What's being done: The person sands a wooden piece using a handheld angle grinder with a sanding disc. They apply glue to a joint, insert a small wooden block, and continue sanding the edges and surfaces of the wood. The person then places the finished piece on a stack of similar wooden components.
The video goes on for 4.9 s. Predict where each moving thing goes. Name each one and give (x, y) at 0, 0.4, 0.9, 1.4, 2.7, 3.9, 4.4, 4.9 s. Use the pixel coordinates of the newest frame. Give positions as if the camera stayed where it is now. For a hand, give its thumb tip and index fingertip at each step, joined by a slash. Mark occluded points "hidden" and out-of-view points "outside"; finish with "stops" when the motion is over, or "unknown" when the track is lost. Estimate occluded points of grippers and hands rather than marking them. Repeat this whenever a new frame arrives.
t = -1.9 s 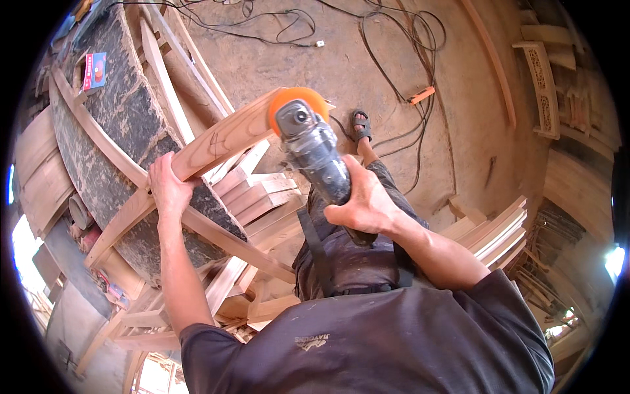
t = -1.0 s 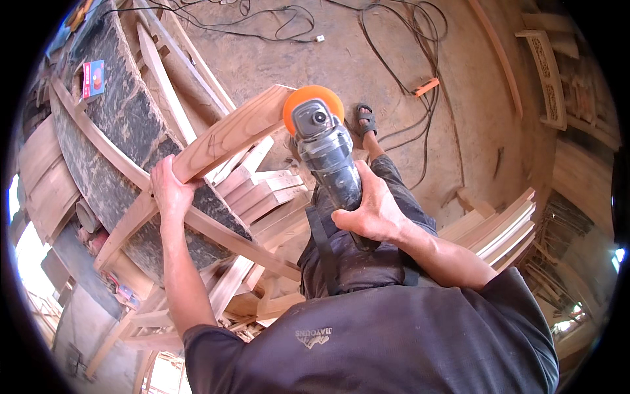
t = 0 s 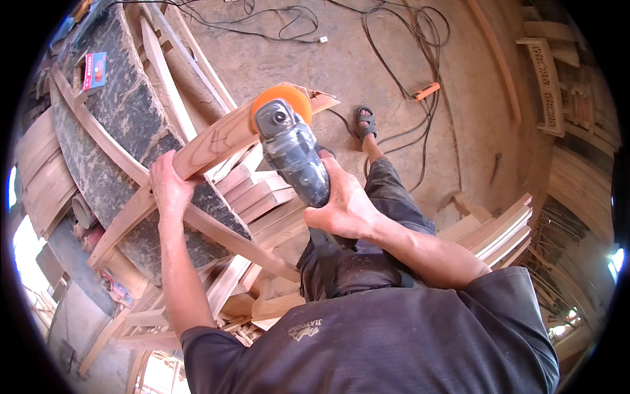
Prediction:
angle grinder with orange sanding disc: (294, 156) (302, 152) (328, 150) (330, 144) (273, 154) (443, 131) (517, 71) outside
long curved wooden rail with mortise slots: (193, 159) (189, 161) (192, 161) (188, 164) (173, 176) (154, 192) stops
left hand: (197, 178)/(174, 150) (197, 178)/(175, 151) (198, 177)/(176, 150) (200, 176)/(177, 149) (190, 185)/(152, 159) (290, 151)/(261, 125) (460, 88)/(441, 78) outside
right hand: (313, 209)/(317, 167) (315, 207)/(318, 166) (330, 206)/(337, 167) (333, 199)/(336, 162) (300, 204)/(304, 168) (441, 158)/(433, 146) (506, 78)/(489, 69) outside

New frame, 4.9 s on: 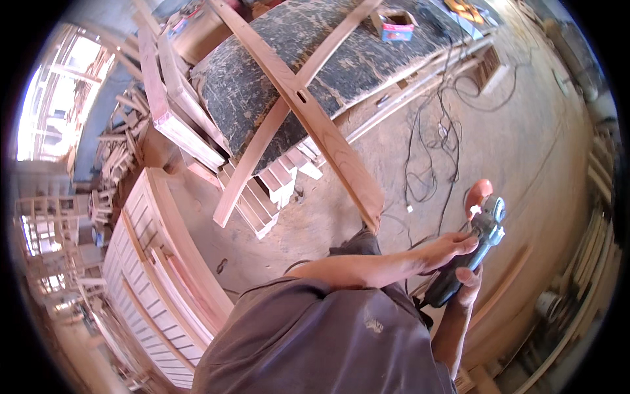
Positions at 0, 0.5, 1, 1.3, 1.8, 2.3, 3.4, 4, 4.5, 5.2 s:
angle grinder with orange sanding disc: (471, 250) (433, 139) (364, 44) (357, 28) (369, 52) (373, 56) (378, 57) stops
long curved wooden rail with mortise slots: (293, 90) (293, 90) (291, 104) (300, 108) (308, 109) (305, 100) (308, 120) (376, 171) (395, 201) (368, 159)
left hand: (477, 239)/(481, 252) (434, 165)/(441, 163) (367, 194)/(326, 200) (379, 200)/(345, 213) (381, 228)/(363, 233) (399, 227)/(363, 244) (390, 222)/(365, 227) (447, 310)/(426, 319) (451, 291)/(449, 317) (458, 294)/(446, 292)
right hand: (463, 270)/(460, 246) (447, 174)/(432, 165) (384, 85)/(380, 70) (368, 49)/(363, 24) (391, 66)/(371, 47) (390, 66)/(383, 45) (379, 151)/(374, 154) (301, 85)/(299, 91) (325, 121)/(324, 126) (348, 135)/(340, 143)

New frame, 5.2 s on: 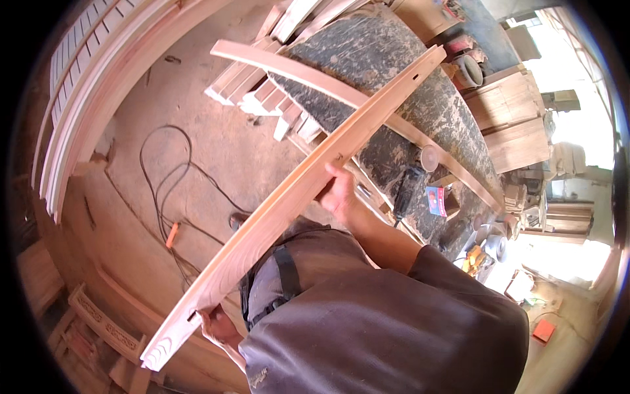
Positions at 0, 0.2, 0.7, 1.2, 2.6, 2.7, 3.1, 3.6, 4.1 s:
long curved wooden rail with mortise slots: (305, 185) (293, 191) (240, 237) (195, 223) (103, 144) (97, 136) (79, 117) (81, 104) (52, 163)
left hand: (200, 312)/(197, 298) (198, 311)/(194, 295) (169, 301)/(167, 286) (134, 273)/(137, 258) (81, 230)/(84, 225) (74, 218)/(76, 216) (64, 161)/(69, 168) (68, 138)/(74, 154) (93, 172)/(95, 176)
right hand: (327, 162)/(317, 155) (359, 125)/(353, 121) (345, 164)/(329, 155) (281, 169)/(274, 145) (129, 66)/(133, 68) (127, 61)/(131, 64) (121, 45)/(128, 49) (119, 47)/(130, 51) (127, 69)/(130, 67)

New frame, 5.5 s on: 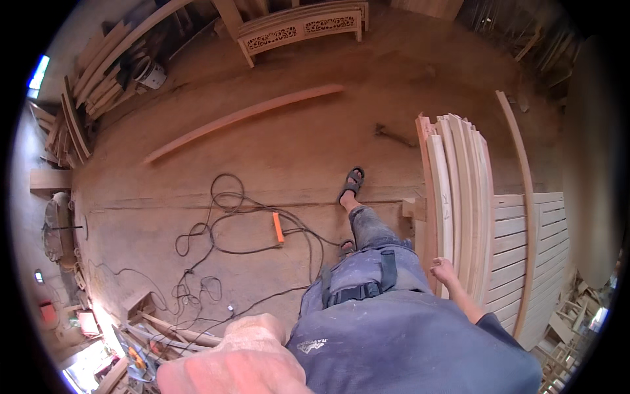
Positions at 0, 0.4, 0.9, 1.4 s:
left hand: outside (301, 31)/(288, 69) (272, 179)/(269, 183) (312, 10)/(310, 10)
right hand: (431, 270)/(434, 262) (421, 195)/(422, 190) (424, 164)/(424, 161) (438, 128)/(441, 130)

